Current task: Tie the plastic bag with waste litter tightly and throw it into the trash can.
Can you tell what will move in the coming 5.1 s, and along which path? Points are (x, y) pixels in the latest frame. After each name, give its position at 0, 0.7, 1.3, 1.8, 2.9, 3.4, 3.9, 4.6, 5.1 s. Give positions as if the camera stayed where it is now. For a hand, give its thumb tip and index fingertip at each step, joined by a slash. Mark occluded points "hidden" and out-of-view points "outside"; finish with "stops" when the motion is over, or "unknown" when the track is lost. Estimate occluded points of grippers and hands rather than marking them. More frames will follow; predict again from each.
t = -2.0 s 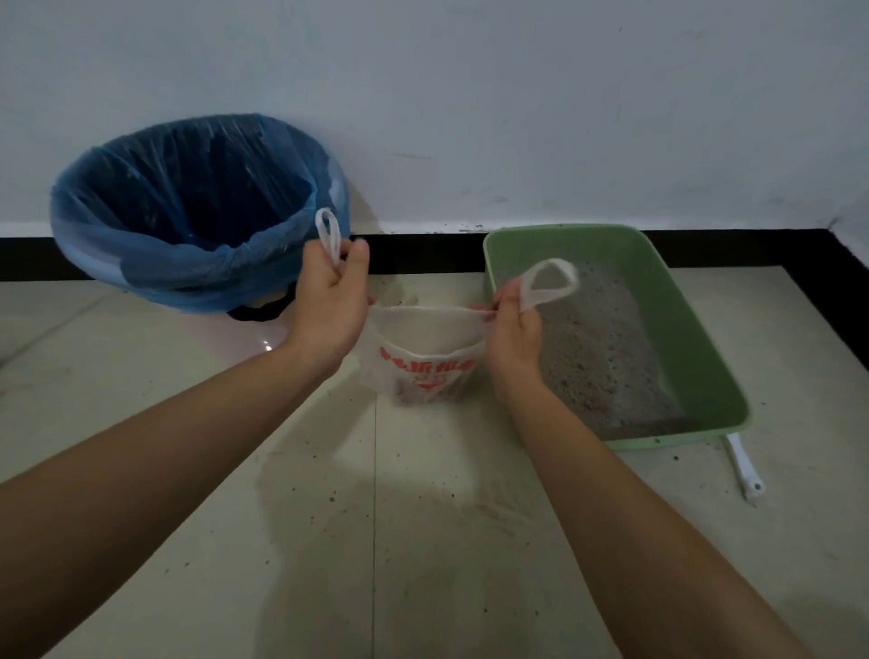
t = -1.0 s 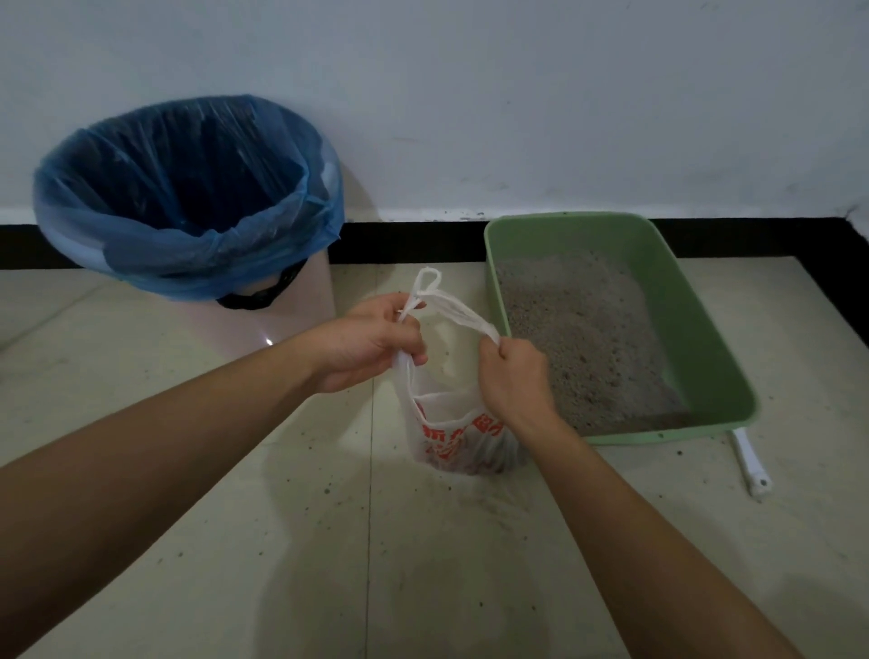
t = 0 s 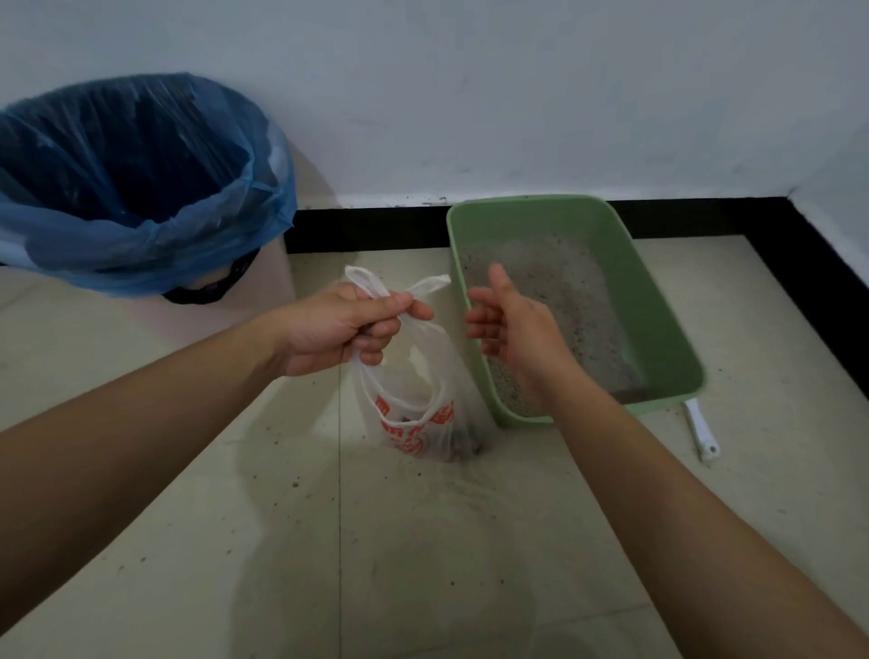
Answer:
translucent plastic waste bag with red print: (425, 408) (421, 404) (421, 401) (427, 397) (419, 407) (402, 408) (402, 420) stops
left hand: (411, 300)/(430, 320) (395, 315)/(410, 305) (382, 290)/(391, 276) (372, 261)/(401, 266) (301, 340)/(311, 379) (355, 381)/(292, 379) (381, 373)/(383, 371) (353, 349)/(375, 353) (392, 378)/(398, 367)
right hand: (490, 268)/(465, 296) (428, 359)/(436, 340) (438, 344)/(425, 369) (466, 292)/(445, 293) (493, 326)/(504, 321) (431, 377)/(446, 370) (414, 376)/(418, 377) (407, 393)/(407, 400) (401, 380)/(403, 384)

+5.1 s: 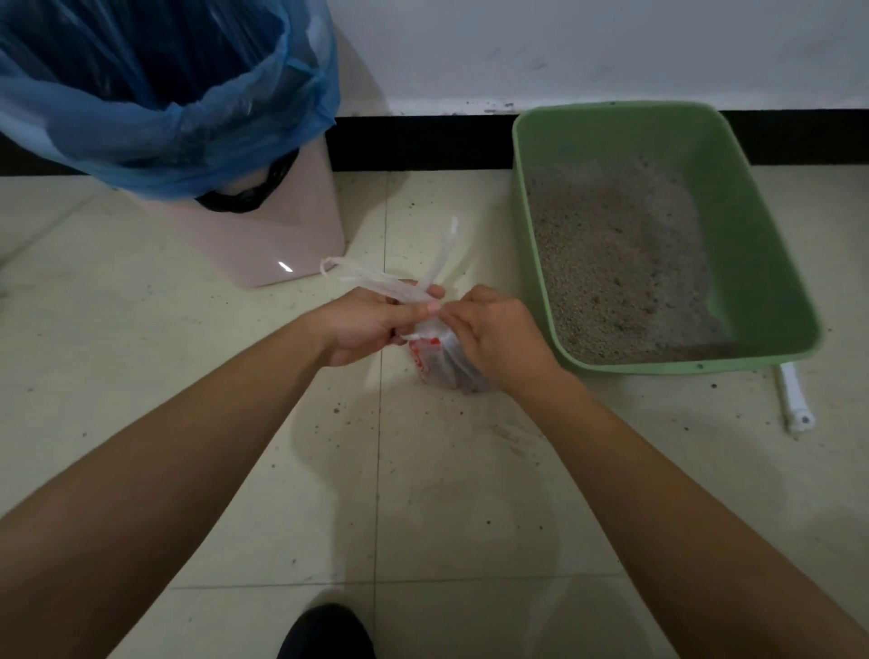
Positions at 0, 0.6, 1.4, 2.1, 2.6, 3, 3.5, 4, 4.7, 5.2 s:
translucent plastic waste bag with red print: (441, 353) (464, 348) (452, 330) (428, 340) (422, 348) (429, 345) (433, 348) (435, 347) (435, 275) outside
left hand: (439, 309)/(446, 298) (433, 272)/(460, 284) (425, 309)/(387, 296) (397, 294)/(388, 283) (409, 289)/(407, 290) (403, 314)/(392, 296) (410, 308)/(400, 298) (385, 278)/(403, 293) (377, 249)/(394, 265) (83, 50)/(50, 24)
right hand: (449, 312)/(450, 318) (468, 209)/(444, 232) (499, 283)/(497, 280) (428, 331)/(428, 292) (422, 341)/(416, 304) (441, 328)/(439, 326) (428, 299)/(427, 299) (473, 306)/(477, 288) (458, 252)/(457, 244) outside

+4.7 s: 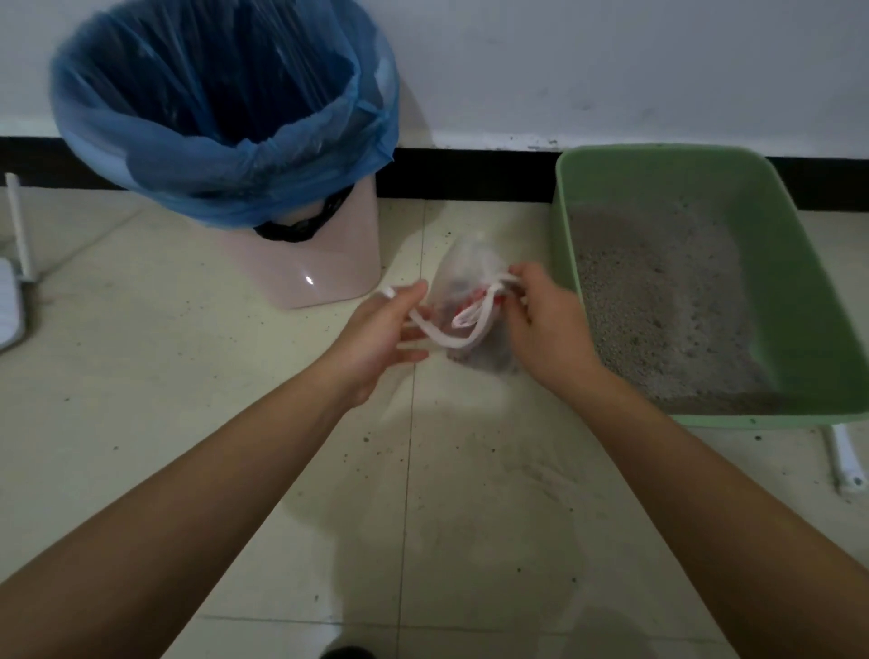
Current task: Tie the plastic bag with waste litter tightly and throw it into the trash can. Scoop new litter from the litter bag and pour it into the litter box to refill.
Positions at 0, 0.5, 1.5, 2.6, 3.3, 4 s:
translucent plastic waste bag with red print: (478, 310) outside hidden hidden hidden hidden
left hand: (425, 283)/(439, 299) (168, 88)/(137, 62) (336, 250)/(283, 173) unknown
right hand: (504, 289)/(502, 280) outside (475, 242)/(501, 186) unknown

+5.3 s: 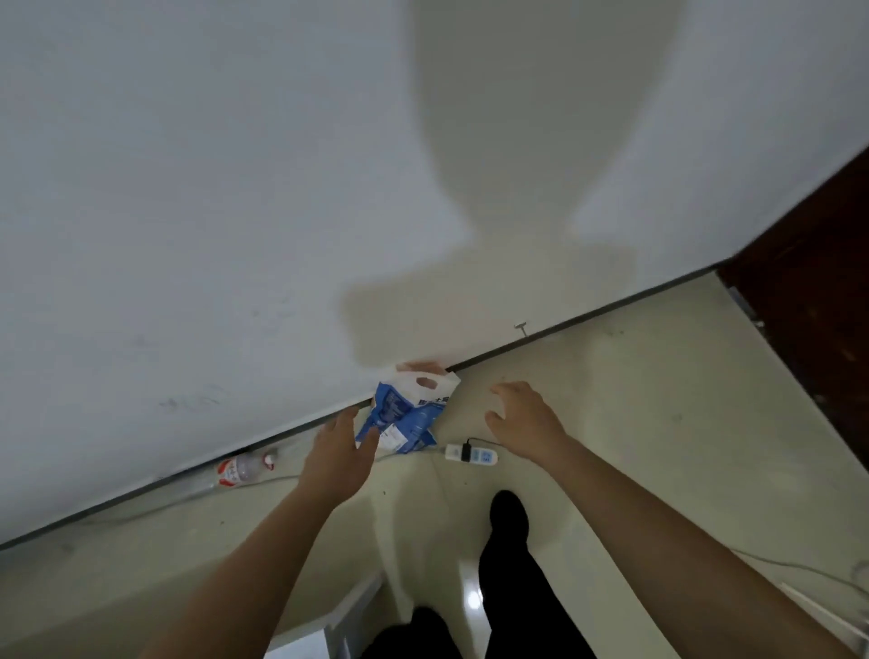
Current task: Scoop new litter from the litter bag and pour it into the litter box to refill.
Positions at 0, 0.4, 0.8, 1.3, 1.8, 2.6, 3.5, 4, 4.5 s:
blue and white cat litter bag: (409, 408) (409, 408) (417, 403) (397, 423) (408, 421) outside hidden hidden outside
light blue plastic scoop: hidden hidden hidden (399, 410) (407, 415) outside hidden hidden hidden
left hand: (375, 430)/(354, 409) (406, 384)/(399, 386) (411, 370)/(396, 382) (364, 419)/(365, 416) (358, 413)/(364, 418) outside unknown
right hand: (490, 413)/(495, 395) (469, 396)/(474, 376) (445, 388)/(446, 380) (416, 425)/(422, 435) (435, 426)/(426, 445) outside unknown

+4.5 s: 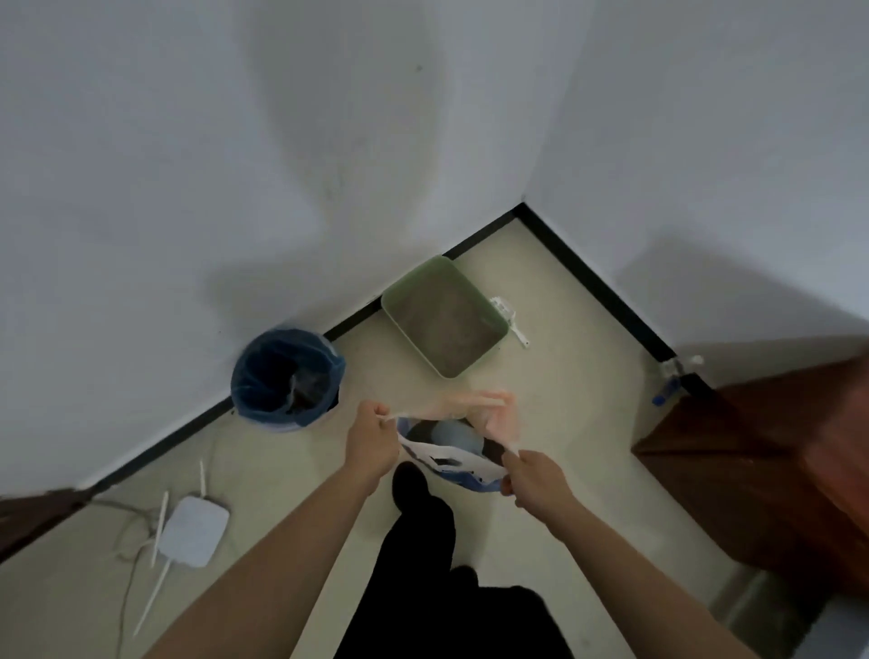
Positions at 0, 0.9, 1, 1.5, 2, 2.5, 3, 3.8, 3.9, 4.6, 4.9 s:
blue and white cat litter bag: (458, 446) (410, 351) (415, 351) (410, 352) (399, 354) (397, 359) (396, 368) (401, 371) stops
light blue plastic scoop: (458, 436) (405, 347) (406, 346) (403, 348) (398, 348) (390, 355) (390, 362) (394, 361) (396, 360) (403, 362) (410, 365)
left hand: (386, 420)/(388, 419) (378, 346)/(363, 345) (392, 340)/(366, 353) (390, 377)/(391, 374) (388, 366)/(392, 358) (364, 356)/(372, 345) (377, 358)/(377, 363) (382, 361)/(378, 362) (385, 361)/(380, 359) (386, 370)/(383, 363) (388, 373)/(384, 365)
right hand: (508, 457)/(502, 479) (428, 376)/(430, 383) (428, 379)/(432, 387) (425, 368)/(448, 333) (401, 356)/(411, 333) (426, 347)/(425, 342) (400, 368)/(395, 371) (402, 376)/(407, 371) (404, 371)/(408, 365) (409, 365)/(416, 366) (420, 373)/(427, 370)

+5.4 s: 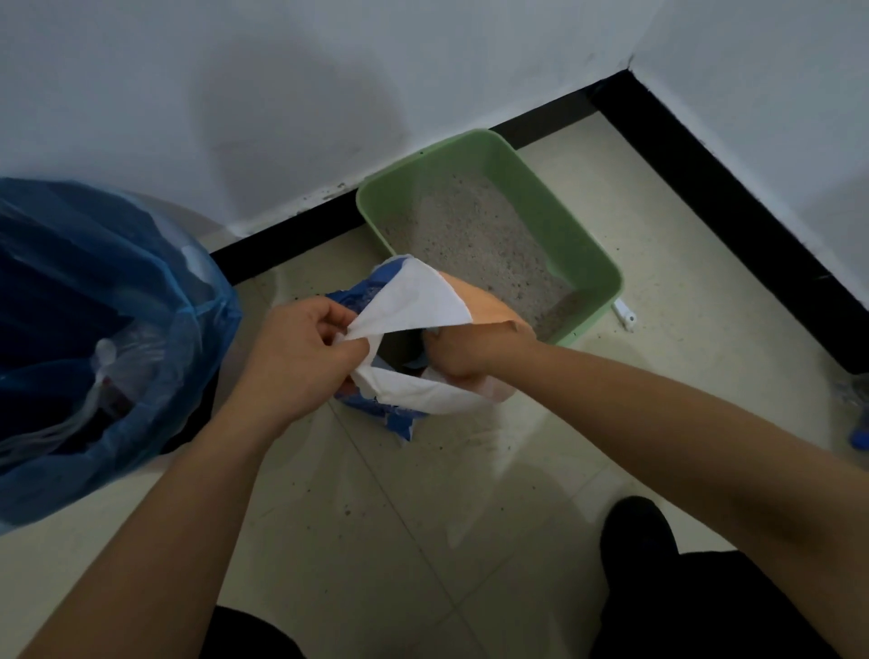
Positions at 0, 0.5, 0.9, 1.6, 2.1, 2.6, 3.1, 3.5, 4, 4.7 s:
blue and white cat litter bag: (414, 347) (399, 344) (407, 355) (425, 362) (452, 341) (473, 327) (472, 330) (470, 340) (451, 342) (438, 367)
light blue plastic scoop: (411, 353) (389, 325) (396, 331) (444, 324) (521, 327) (576, 247) (576, 207) (527, 310) (400, 308) (394, 341)
left hand: (365, 341)/(361, 323) (368, 279)/(363, 283) (380, 297)/(365, 299) (381, 273)/(371, 290) (403, 250)/(399, 266) (410, 253)/(415, 266) (412, 259)/(413, 267) (410, 273)/(413, 275) (376, 291)/(383, 298) (378, 308)/(370, 322)
right hand: (428, 351)/(426, 338) (389, 338)/(397, 327) (395, 338)/(397, 334) (492, 335)/(505, 372) (589, 323)/(622, 375) (602, 256)/(605, 277) (618, 221)/(623, 238) (600, 309)/(601, 319) (433, 326)/(435, 323) (403, 333)/(398, 325)

